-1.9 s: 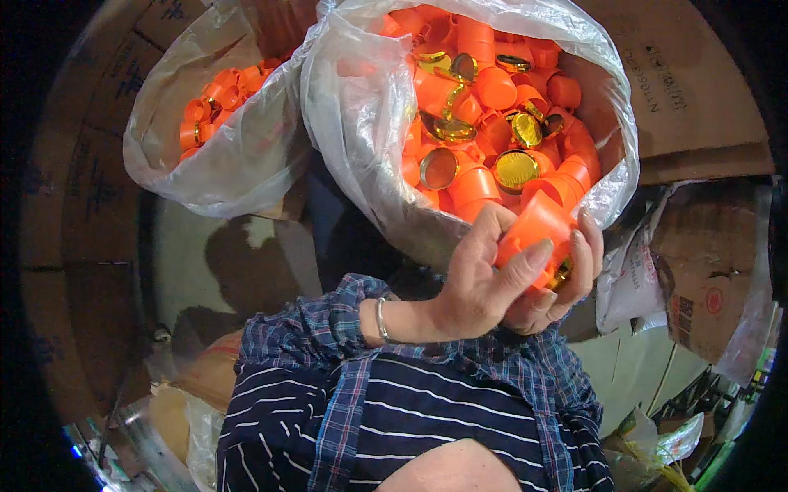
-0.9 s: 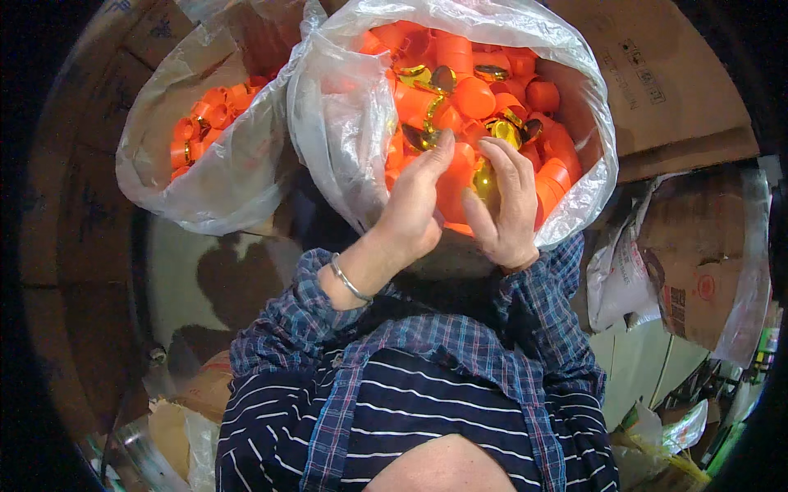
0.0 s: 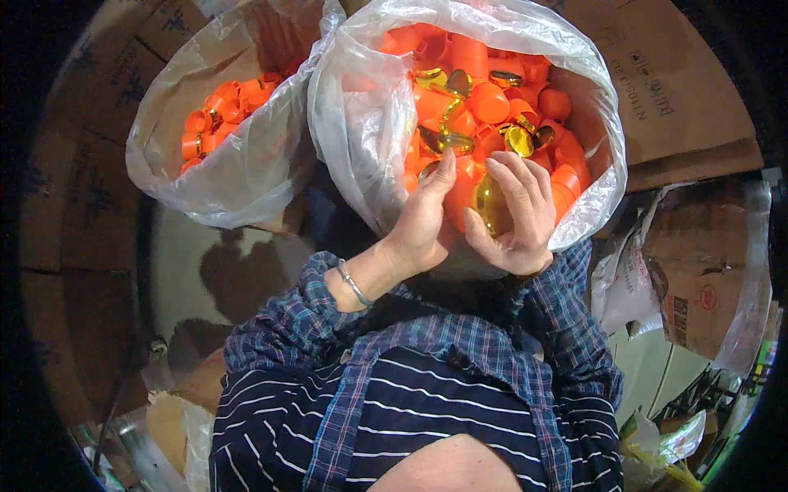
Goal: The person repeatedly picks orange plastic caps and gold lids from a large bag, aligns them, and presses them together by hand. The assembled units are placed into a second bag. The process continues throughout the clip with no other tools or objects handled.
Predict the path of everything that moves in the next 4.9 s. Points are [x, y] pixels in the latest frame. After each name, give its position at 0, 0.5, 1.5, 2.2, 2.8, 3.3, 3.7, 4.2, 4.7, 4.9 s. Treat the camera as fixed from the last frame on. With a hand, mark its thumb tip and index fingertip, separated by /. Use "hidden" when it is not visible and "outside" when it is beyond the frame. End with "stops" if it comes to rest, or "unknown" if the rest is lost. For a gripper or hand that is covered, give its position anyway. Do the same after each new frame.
orange plastic cap: hidden hidden [465, 131] [417, 110] [480, 165] [482, 169] [483, 178] [493, 189] [490, 182] [489, 177]
gold metal lid: hidden hidden hidden [478, 150] [517, 151] [512, 150] [503, 198] [523, 209] [523, 164] [528, 172]
left hand: [434, 152]/[475, 152] [310, 91]/[295, 64] [435, 132]/[422, 97] [376, 90]/[391, 74] [447, 140]/[470, 126] [472, 155]/[493, 148] [502, 232]/[475, 157] [517, 229]/[499, 172] [479, 167]/[500, 161] [463, 168]/[490, 162]
right hand: [468, 204]/[493, 159] [430, 167]/[440, 155] [494, 116]/[499, 134] [476, 144]/[474, 129] [506, 162]/[523, 126] [504, 159]/[503, 136] [512, 149]/[496, 142] [537, 155]/[503, 155] [518, 164]/[521, 143] [511, 160]/[526, 137]

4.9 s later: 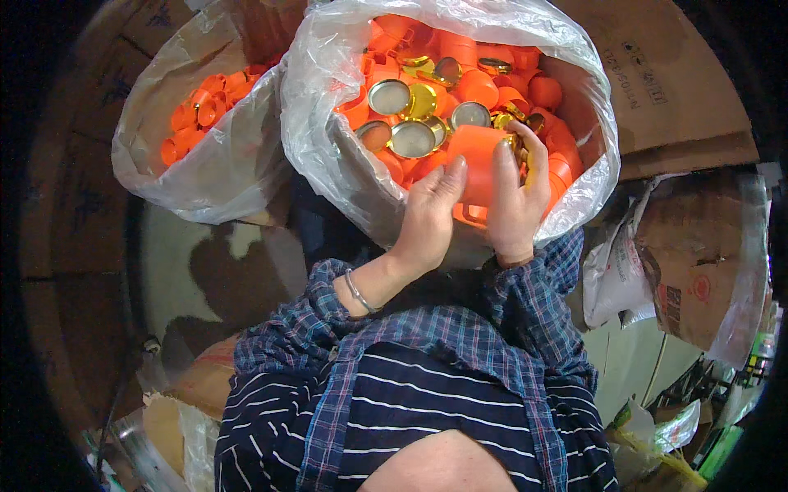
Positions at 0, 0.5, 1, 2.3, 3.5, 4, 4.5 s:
orange plastic cap: [478, 165] [161, 64] hidden hidden hidden hidden hidden
gold metal lid: [518, 160] [306, 115] [193, 116] stops
orange plastic cap: hidden hidden hidden hidden [430, 162] [439, 170] [478, 177]
left hand: [450, 156]/[479, 150] [130, 83]/[134, 75] [330, 132]/[338, 128] [366, 196]/[372, 193] [424, 181]/[427, 168] [437, 191]/[437, 186] [481, 187]/[466, 183]
right hand: [500, 147]/[516, 124] [430, 155]/[438, 148] [388, 192]/[393, 152] [365, 180]/[364, 148] [496, 148]/[489, 137] [505, 238]/[508, 229] [529, 213]/[529, 209]

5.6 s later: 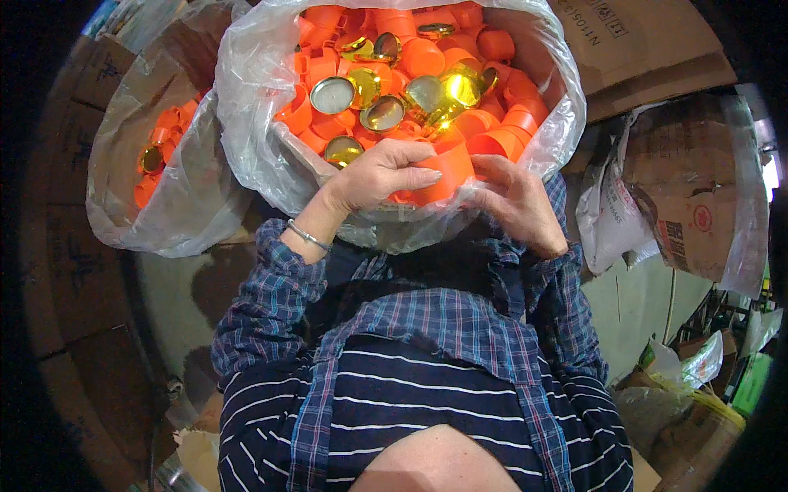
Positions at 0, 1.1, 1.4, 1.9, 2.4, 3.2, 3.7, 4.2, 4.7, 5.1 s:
orange plastic cap: [443, 166] [441, 165] [420, 158] [417, 158] [410, 159] [319, 149] [369, 141] [385, 164] [397, 173] [383, 160]
gold metal lid: [424, 95] [424, 95] [424, 95] [424, 95] [424, 95] [424, 91] [401, 130] [422, 160] [441, 177] [412, 173]
left hand: [435, 175]/[428, 181] [432, 182]/[437, 181] [391, 153]/[409, 138] [426, 182]/[425, 149] [416, 185]/[414, 139] [257, 144]/[292, 119] [312, 125]/[352, 100] [341, 150]/[371, 124] [371, 119]/[403, 125] [380, 126]/[384, 123]
right hand: [466, 195]/[474, 160] [458, 196]/[471, 162] [476, 211]/[471, 177] [400, 207]/[443, 119] [402, 202]/[428, 125] [407, 101]/[418, 97] [416, 91]/[392, 78] [383, 191]/[415, 94] [407, 111]/[390, 100] [411, 93]/[391, 104]

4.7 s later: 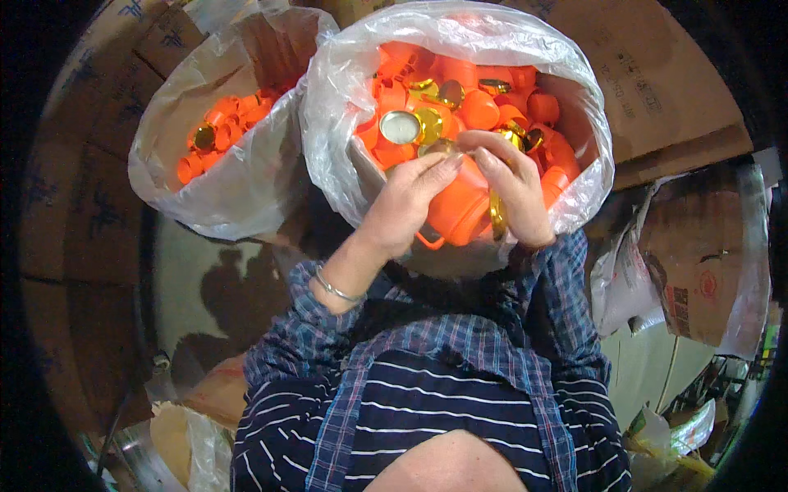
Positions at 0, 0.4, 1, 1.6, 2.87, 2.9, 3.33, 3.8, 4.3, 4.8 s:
orange plastic cap: [459, 204] [449, 191] [459, 189] [437, 186] [462, 201] [464, 195] [483, 200] [480, 198] [479, 204] [218, 91]
gold metal lid: [497, 213] [472, 207] [487, 207] [476, 200] [484, 216] [482, 214] [497, 228] [497, 221] [495, 224] [246, 88]
left hand: [449, 154]/[471, 165] [455, 162]/[455, 160] [474, 181]/[468, 162] [463, 207]/[442, 164] [460, 151]/[474, 157] [463, 154]/[473, 159] [497, 239]/[474, 175] [503, 235]/[473, 173] [500, 238]/[476, 181] [221, 97]/[201, 90]
right hand: [479, 154]/[463, 142] [483, 140]/[461, 145] [507, 152]/[469, 153] [496, 141]/[454, 149] [503, 146]/[476, 144] [504, 145]/[476, 144] [510, 160]/[494, 158] [517, 156]/[490, 159] [513, 157]/[479, 170] [514, 127]/[500, 139]

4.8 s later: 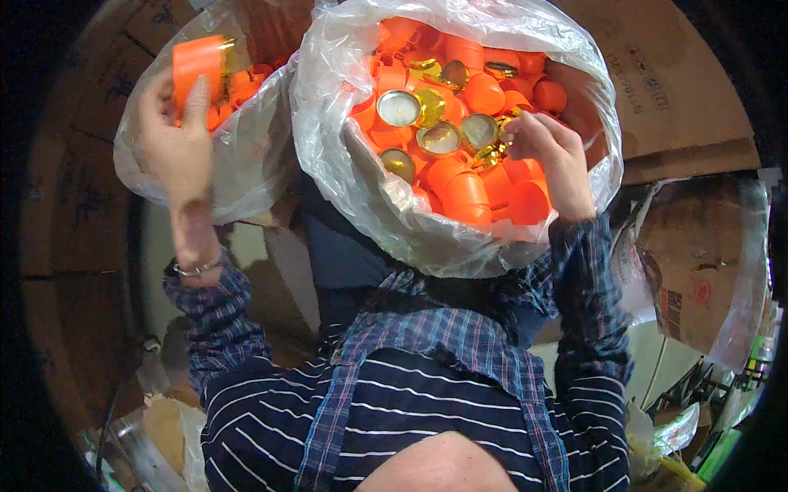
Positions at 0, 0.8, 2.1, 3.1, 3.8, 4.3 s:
orange plastic cap: hidden hidden [383, 99] [480, 190] [467, 199] [489, 202]
gold metal lid: hidden hidden [502, 130] [511, 202] [493, 191] [500, 235]
left hand: [201, 78]/[180, 72] [384, 71]/[385, 70] [377, 103]/[370, 103] [452, 150]/[477, 144] [459, 138]/[483, 141] [504, 244]/[491, 174]
right hand: [525, 117]/[508, 129] [470, 155]/[481, 152] [510, 120]/[514, 116] [479, 225]/[526, 151] [477, 186]/[488, 155] [513, 172]/[496, 162]

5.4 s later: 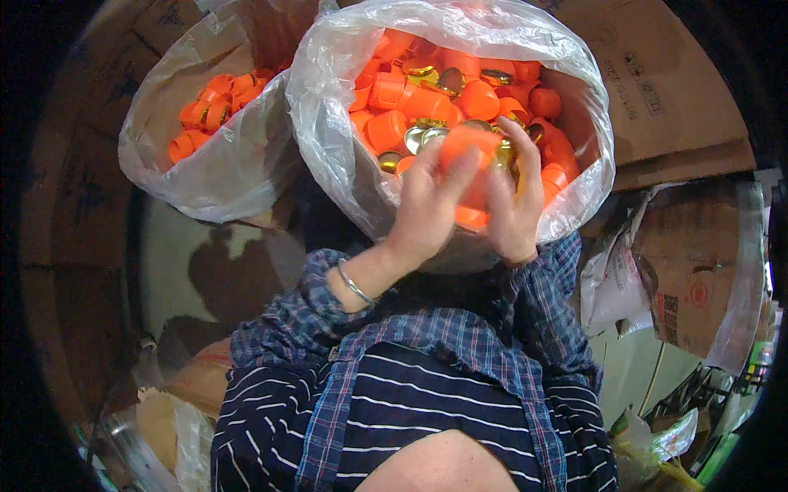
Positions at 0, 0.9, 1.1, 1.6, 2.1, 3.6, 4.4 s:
orange plastic cap: hidden [416, 179] [418, 182] [477, 184] [453, 160] [458, 165] [463, 168]
gold metal lid: hidden [418, 182] [419, 176] [514, 162] [558, 153] [496, 153] [503, 159]
left hand: [464, 151]/[477, 142] [357, 89]/[346, 61] [433, 146]/[428, 127] [473, 218]/[481, 133] [444, 147]/[445, 127] [468, 167]/[472, 148] [501, 201]/[496, 156]
right hand: [486, 163]/[504, 127] [436, 201]/[430, 179] [433, 203]/[429, 187] [500, 177]/[524, 184] [583, 142]/[569, 136] [489, 150]/[478, 132] [504, 152]/[473, 134]

